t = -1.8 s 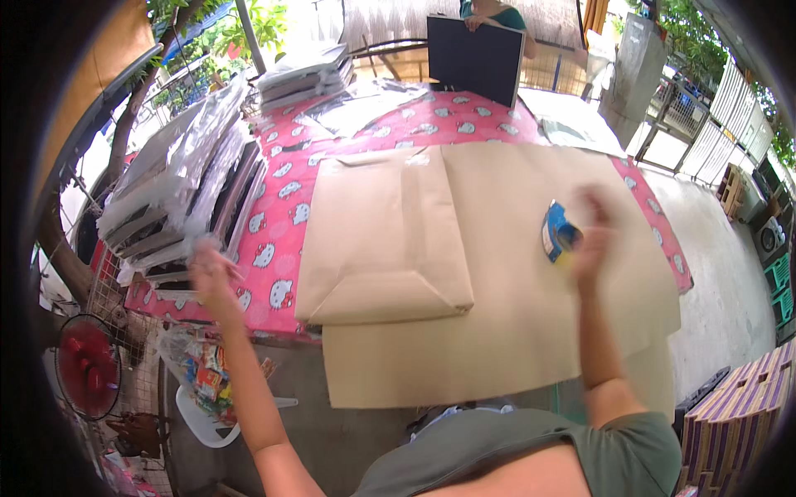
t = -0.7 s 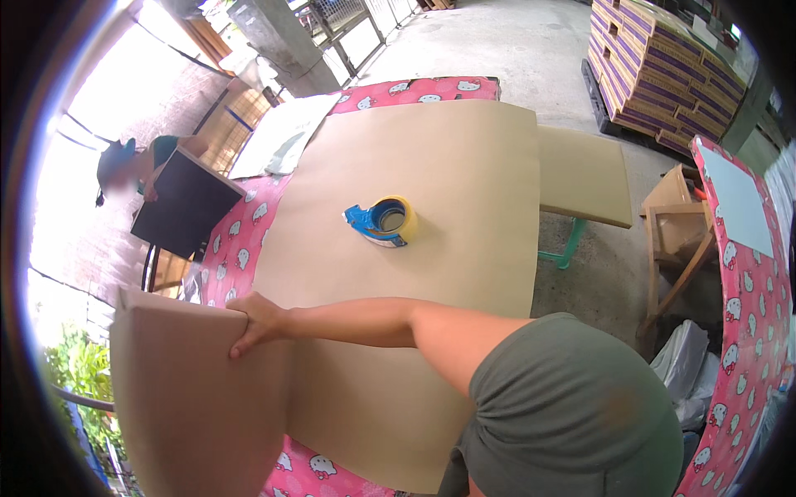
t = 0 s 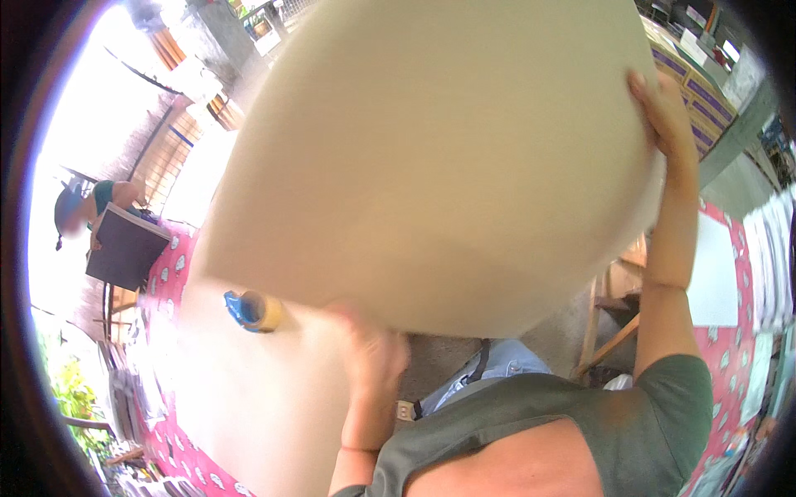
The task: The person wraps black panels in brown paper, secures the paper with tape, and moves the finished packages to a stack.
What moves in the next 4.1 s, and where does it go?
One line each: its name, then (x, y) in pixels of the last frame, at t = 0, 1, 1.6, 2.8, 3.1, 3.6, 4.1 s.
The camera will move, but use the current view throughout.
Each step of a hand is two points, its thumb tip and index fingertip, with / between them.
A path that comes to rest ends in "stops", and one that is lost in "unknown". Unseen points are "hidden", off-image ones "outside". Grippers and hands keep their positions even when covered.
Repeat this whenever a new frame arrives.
brown paper-wrapped package: (435, 162) (482, 214) (471, 225) stops
brown wrapping paper sheet: (267, 379) (267, 379) (267, 379) (264, 430) (283, 436) stops
left hand: (323, 303)/(335, 260) (448, 257)/(432, 274) outside/(393, 494) outside outside unknown
right hand: (620, 71)/(617, 75) (467, 176)/(480, 161) (422, 230)/(411, 243) (380, 378)/(401, 380) (214, 462)/(226, 463) unknown

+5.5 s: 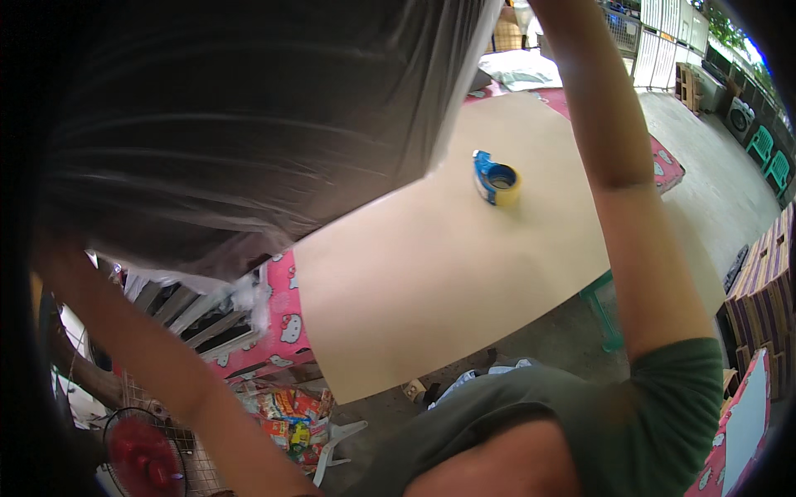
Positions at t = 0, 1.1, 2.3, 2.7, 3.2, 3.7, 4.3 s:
blue tape dispenser: (496, 180) (575, 144) (650, 149) stops
black panel in clear plastic: (261, 118) (296, 190) (323, 191) (346, 145) (371, 164) (483, 224) (472, 209)

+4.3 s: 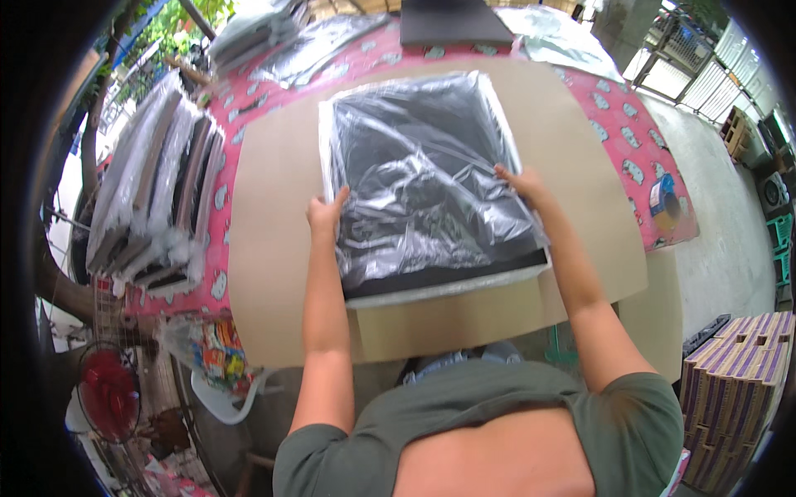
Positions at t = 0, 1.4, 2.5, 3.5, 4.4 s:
brown wrapping paper sheet: (442, 317) (442, 317) (437, 317) (409, 333) (417, 205)
left hand: (346, 191)/(323, 198) (358, 299)/(343, 291) (243, 328)/(234, 336) (273, 353)/(265, 351) (310, 191)/(296, 184)
right hand: (493, 172)/(512, 178) (540, 268)/(539, 247) (641, 229)/(651, 220) (651, 218)/(645, 221) (507, 127)/(517, 133)

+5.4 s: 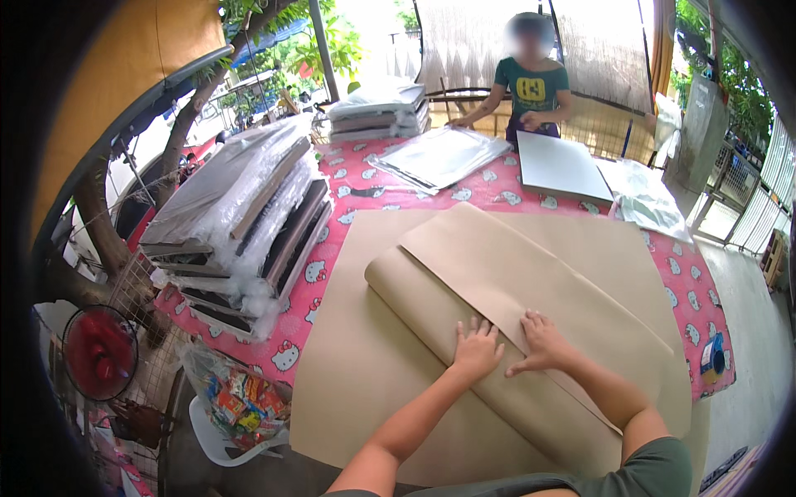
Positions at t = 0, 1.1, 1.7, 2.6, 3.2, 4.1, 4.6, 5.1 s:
blue tape dispenser: (713, 359) (713, 359) (713, 359) (713, 359) (713, 359) (594, 295) (494, 323) (623, 386)
brown wrapping paper sheet: (510, 317) (513, 346) (506, 326) (527, 346) (544, 352) (522, 351) (530, 365) (519, 344)
left hand: (502, 348)/(494, 320) (466, 364)/(437, 354) (504, 348)/(477, 329) (521, 332)/(523, 330) (420, 273)/(407, 276) (450, 275)/(439, 269) (453, 273)/(448, 270) (460, 270)/(452, 266)
right hand: (513, 364)/(526, 316) (527, 331)/(531, 335) (533, 325)/(537, 329) (533, 330)/(524, 325) (555, 377)/(556, 375) (603, 311)/(602, 271) (494, 327)/(494, 305) (621, 394)/(612, 401)

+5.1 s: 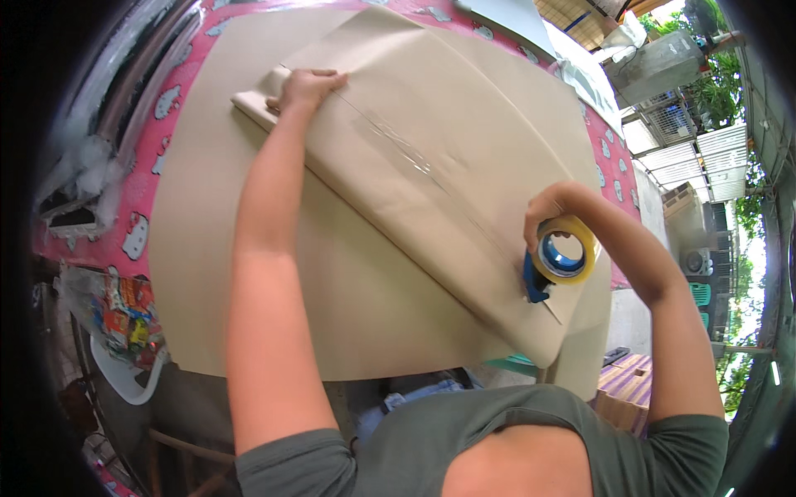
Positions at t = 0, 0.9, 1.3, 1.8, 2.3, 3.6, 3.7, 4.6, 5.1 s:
blue tape dispenser: (557, 255) (431, 130) (492, 187) (600, 165) stops
brown wrapping paper sheet: (429, 180) (485, 181) (475, 212) (471, 195) (427, 177) (428, 171) (445, 174) (444, 183) (434, 212)
left hand: (353, 78)/(340, 73) (531, 334)/(522, 281) (531, 319)/(517, 283) (412, 269)/(394, 265) (299, 197)/(296, 218) (378, 277)/(348, 232) (382, 236)/(351, 186) (503, 344)/(507, 325) (491, 325)/(483, 291)
right hand: (556, 264)/(543, 269) (414, 156)/(427, 119) (492, 197)/(505, 162) (565, 158)/(566, 155) (506, 168)/(504, 180) (532, 291)/(531, 232) (537, 298)/(543, 252) (541, 267)/(547, 255) (529, 269)/(537, 248)

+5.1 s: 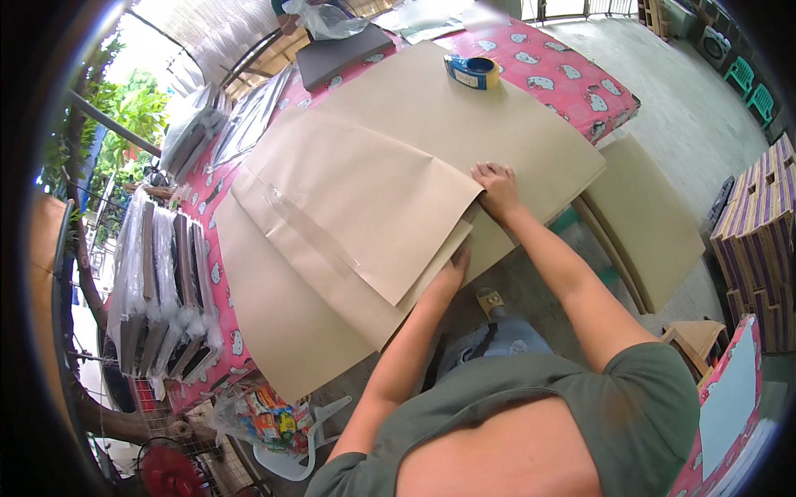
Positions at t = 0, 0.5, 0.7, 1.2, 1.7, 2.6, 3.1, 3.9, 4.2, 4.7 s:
brown wrapping paper sheet: (354, 217) (336, 207) (343, 207) (333, 201) (337, 203) (343, 201) (338, 203) (338, 203) (341, 198) (348, 195)
left hand: (466, 255)/(439, 236) (418, 296)/(427, 276) (351, 287)/(343, 256) (359, 297)/(328, 273) (383, 298)/(358, 297) (344, 297)/(356, 296) (327, 282)/(318, 276) (386, 263)/(345, 229) (387, 267)/(349, 231) (391, 248)/(360, 217)
right hand: (477, 190)/(470, 170) (418, 327)/(401, 299) (384, 338)/(384, 309) (387, 273)/(377, 253) (416, 277)/(415, 258) (434, 176)/(441, 187) (402, 190)/(387, 175) (392, 253)/(353, 228) (439, 195)/(399, 169) (443, 187)/(422, 148)

